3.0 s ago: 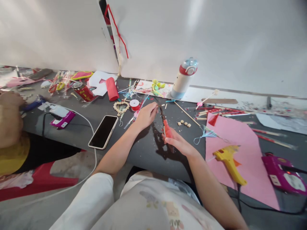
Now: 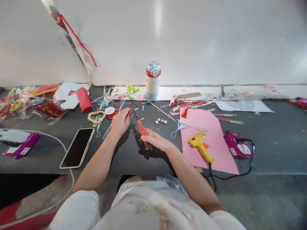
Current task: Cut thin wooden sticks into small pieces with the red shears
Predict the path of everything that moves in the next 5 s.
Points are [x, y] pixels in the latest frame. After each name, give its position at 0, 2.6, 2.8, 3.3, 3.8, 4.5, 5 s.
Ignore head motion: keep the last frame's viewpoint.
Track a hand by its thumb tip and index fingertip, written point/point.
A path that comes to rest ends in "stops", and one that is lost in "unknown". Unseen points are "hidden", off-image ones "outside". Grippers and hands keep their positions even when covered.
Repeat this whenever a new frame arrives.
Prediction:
left hand: [132, 112]/[132, 114] [134, 111]/[134, 108] [131, 111]/[132, 113] [131, 110]/[130, 118] [136, 114]/[141, 117] [148, 126]/[148, 126] [133, 111]/[134, 110]
right hand: [139, 137]/[145, 139] [140, 137]/[140, 133] [139, 140]/[142, 136] [138, 144]/[141, 136] [142, 136]/[141, 131] [142, 136]/[138, 126] unknown

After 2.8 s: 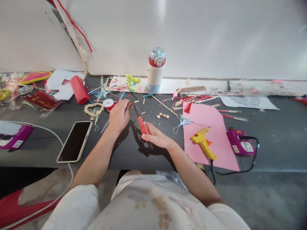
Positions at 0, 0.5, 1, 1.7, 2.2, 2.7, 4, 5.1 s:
red shears: [142, 125] [141, 127] [146, 121] [146, 120] [145, 122] [144, 124] [146, 119] [145, 119]
short thin wooden stick: [135, 102] [135, 103] [139, 99] [140, 98] [138, 101] [136, 104] [142, 100] [141, 100]
left hand: [131, 104]/[132, 107] [132, 103]/[130, 112] [138, 108]/[142, 110] [150, 121]/[149, 121] [134, 104]/[135, 103] [133, 106]/[133, 110] [148, 119]/[150, 118] [146, 114]/[149, 115]
right hand: [140, 136]/[142, 131] [139, 140]/[142, 132] [143, 132]/[142, 126] [143, 132]/[138, 120] unknown

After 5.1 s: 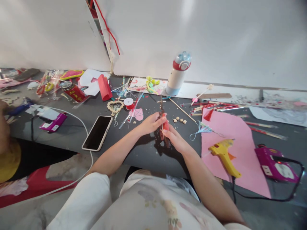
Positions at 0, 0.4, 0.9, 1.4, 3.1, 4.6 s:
short thin wooden stick: [162, 101] [158, 103] [155, 105] [156, 106] [161, 103] [156, 105]
left hand: [165, 115]/[166, 117] [154, 107]/[155, 104] [152, 107]/[152, 109] [153, 107]/[153, 110] [166, 116]/[163, 124] [154, 106]/[152, 110]
right hand: [161, 129]/[160, 128] [160, 132]/[159, 130] [158, 135]/[157, 132] [159, 137]/[157, 133] [161, 128]/[159, 129] [162, 138]/[156, 134]

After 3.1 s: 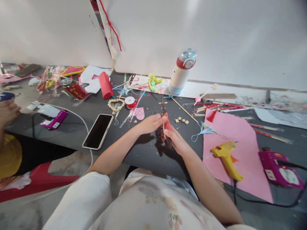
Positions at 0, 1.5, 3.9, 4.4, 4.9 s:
left hand: [168, 117]/[164, 124] [155, 105]/[153, 110] [155, 106]/[154, 108] [155, 105]/[151, 112] [156, 105]/[150, 112]
right hand: [162, 129]/[160, 129] [163, 139]/[157, 134] [161, 134]/[160, 134] [162, 138]/[156, 132] [162, 138]/[159, 136]

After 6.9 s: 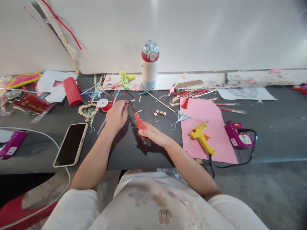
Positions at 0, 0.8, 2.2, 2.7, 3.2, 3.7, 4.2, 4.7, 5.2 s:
red shears: [139, 121] [139, 122] [141, 120] [140, 120] [146, 116] [144, 116] [144, 117] [141, 119] [142, 120]
short thin wooden stick: [131, 101] [131, 101] [131, 102] [131, 103] [139, 97] [139, 99] [138, 100] [133, 101] [131, 102]
left hand: [129, 105]/[129, 103] [127, 105]/[127, 109] [128, 103]/[128, 112] [130, 103]/[127, 112] [137, 108]/[140, 114] [147, 115]/[146, 123] [147, 116]/[145, 125] [129, 103]/[131, 103] [127, 105]/[129, 107]
right hand: [136, 130]/[142, 134] [137, 128]/[140, 132] [139, 125]/[137, 130] [144, 127]/[138, 131] [146, 119]/[142, 126] [144, 120]/[142, 130] [144, 120]/[142, 131] [141, 124]/[140, 128] [140, 123]/[138, 129]

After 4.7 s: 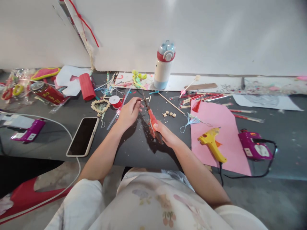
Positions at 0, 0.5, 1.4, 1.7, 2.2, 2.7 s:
left hand: [141, 101]/[142, 102] [139, 103]/[140, 105] [138, 104]/[139, 108] stops
right hand: [152, 123]/[149, 127] [150, 122]/[147, 127] [147, 124]/[146, 127] [146, 123]/[146, 127] [161, 115]/[145, 127] [154, 126]/[147, 129]

